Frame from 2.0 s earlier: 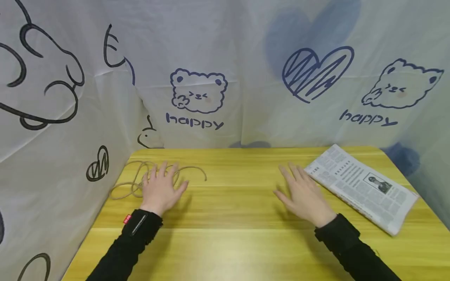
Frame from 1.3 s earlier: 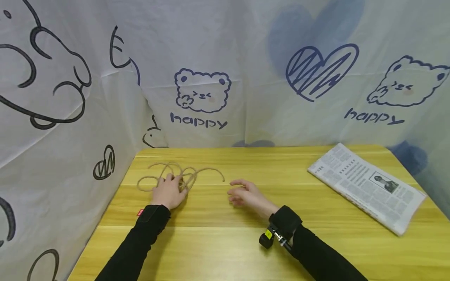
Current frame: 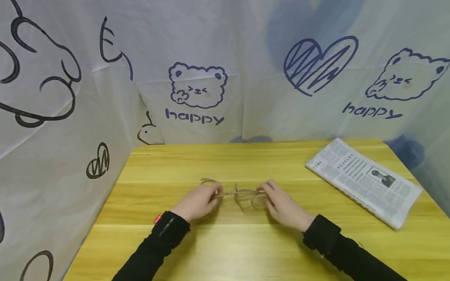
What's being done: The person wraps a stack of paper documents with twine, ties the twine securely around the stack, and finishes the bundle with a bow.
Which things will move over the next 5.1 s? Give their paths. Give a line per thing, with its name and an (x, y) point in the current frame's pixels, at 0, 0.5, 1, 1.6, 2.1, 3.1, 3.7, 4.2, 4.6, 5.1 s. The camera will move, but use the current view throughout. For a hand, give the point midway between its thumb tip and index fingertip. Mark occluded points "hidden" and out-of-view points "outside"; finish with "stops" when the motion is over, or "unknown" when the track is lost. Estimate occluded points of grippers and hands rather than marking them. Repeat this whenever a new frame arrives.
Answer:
brown twine: (239, 194) (240, 176) (237, 191) (239, 189) (247, 180) (246, 171) (242, 167) (245, 167) (245, 171) (237, 184)
left hand: (219, 194) (174, 174) (167, 184) (203, 190) (192, 178) (130, 163) (200, 184) (193, 181) (178, 169) (144, 162)
right hand: (259, 193) (310, 167) (324, 167) (268, 203) (298, 184) (347, 174) (272, 195) (289, 196) (299, 195) (328, 177)

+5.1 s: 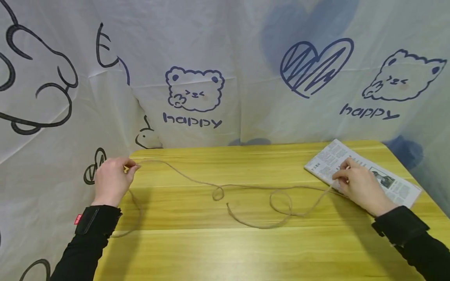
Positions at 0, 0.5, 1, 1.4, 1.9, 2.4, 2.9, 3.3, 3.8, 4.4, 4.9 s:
brown twine: (236, 187) (238, 182) (238, 182) (238, 184) (232, 169) (227, 167) (223, 162) (227, 171) (235, 168) (242, 188) (243, 187)
left hand: (142, 166) (163, 179) (219, 187) (209, 187) (176, 181) (154, 178) (150, 146) (179, 185) (177, 180) (161, 177) (190, 184)
right hand: (327, 178) (317, 176) (269, 177) (276, 181) (284, 158) (292, 156) (278, 158) (268, 178) (294, 212) (328, 201) (293, 183)

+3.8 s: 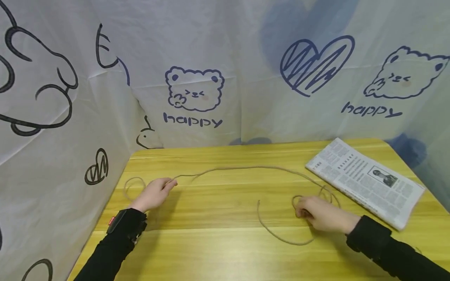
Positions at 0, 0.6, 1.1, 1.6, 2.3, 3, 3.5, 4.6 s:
brown twine: (236, 168) (243, 187) (244, 186) (245, 190) (247, 187) (247, 189) (127, 205) (127, 205)
left hand: (177, 180) (162, 177) (190, 184) (185, 191) (188, 189) (180, 192) (189, 178) (211, 182)
right hand: (296, 212) (330, 200) (294, 183) (305, 186) (305, 184) (312, 185) (316, 175) (331, 180)

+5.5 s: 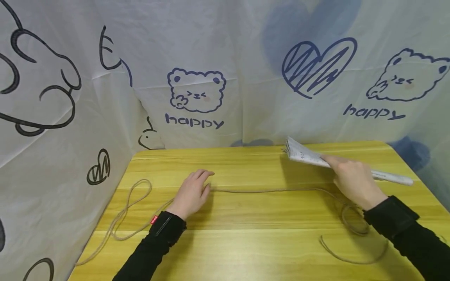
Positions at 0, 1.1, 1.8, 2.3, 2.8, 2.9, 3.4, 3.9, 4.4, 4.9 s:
brown twine: (249, 192) (249, 192) (249, 192) (249, 192) (249, 192) (249, 192) (249, 192) (249, 192) (249, 192) (216, 192)
stack of folded newspapers: (345, 165) (271, 168) (247, 167) (252, 196) (254, 189) (256, 187) (252, 184) (249, 196) (248, 198) (249, 199)
left hand: (212, 177) (232, 158) (208, 153) (217, 160) (202, 151) (204, 156) (229, 181) (222, 188) (212, 186) (216, 193)
right hand: (321, 163) (263, 179) (274, 164) (266, 176) (270, 179) (271, 177) (266, 180) (267, 195) (276, 188) (277, 192)

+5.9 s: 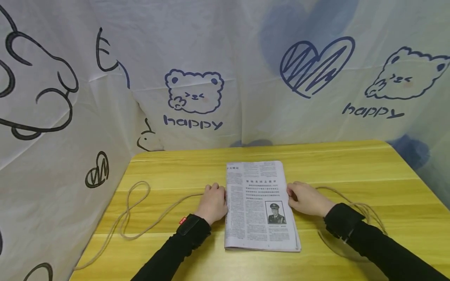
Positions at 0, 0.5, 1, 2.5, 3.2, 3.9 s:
brown twine: (225, 195) (223, 199) (223, 199) (222, 198) (283, 179) (272, 179)
left hand: (224, 198) (187, 188) (131, 208) (179, 159) (269, 155) (218, 185)
right hand: (285, 195) (301, 189) (335, 193) (333, 206) (334, 209) (302, 179)

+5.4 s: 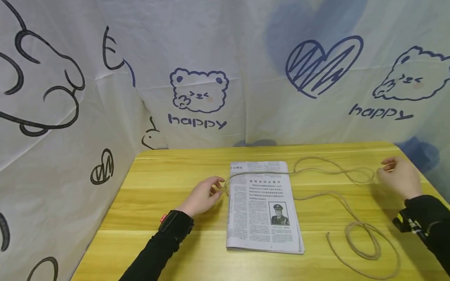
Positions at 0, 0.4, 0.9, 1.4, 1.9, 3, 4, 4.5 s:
brown twine: (302, 176) (302, 175) (309, 191) (308, 191) (301, 184) (294, 192) (296, 192) (273, 185)
left hand: (222, 185) (223, 187) (226, 190) (224, 191) (225, 191) (235, 186) (258, 202) (183, 164)
right hand: (371, 164) (332, 200) (324, 244) (317, 223) (287, 183) (302, 173) (319, 182) (335, 180)

